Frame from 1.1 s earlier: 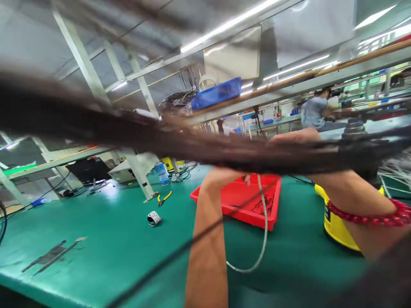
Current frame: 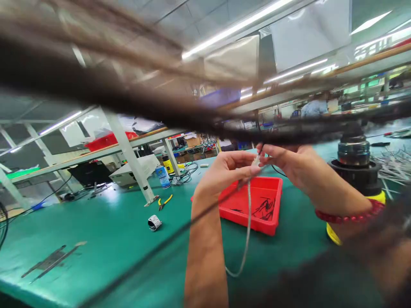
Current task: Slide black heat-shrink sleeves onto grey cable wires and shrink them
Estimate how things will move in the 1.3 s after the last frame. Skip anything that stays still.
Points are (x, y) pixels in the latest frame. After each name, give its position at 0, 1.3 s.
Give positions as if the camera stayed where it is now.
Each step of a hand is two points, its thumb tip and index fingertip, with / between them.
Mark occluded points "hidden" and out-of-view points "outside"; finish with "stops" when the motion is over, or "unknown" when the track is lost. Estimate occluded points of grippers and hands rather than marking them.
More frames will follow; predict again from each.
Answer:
grey cable: (249, 224) (260, 242)
left hand: (264, 168)/(261, 166) (251, 159)/(251, 160)
right hand: (262, 149)/(262, 154) (245, 158)/(241, 166)

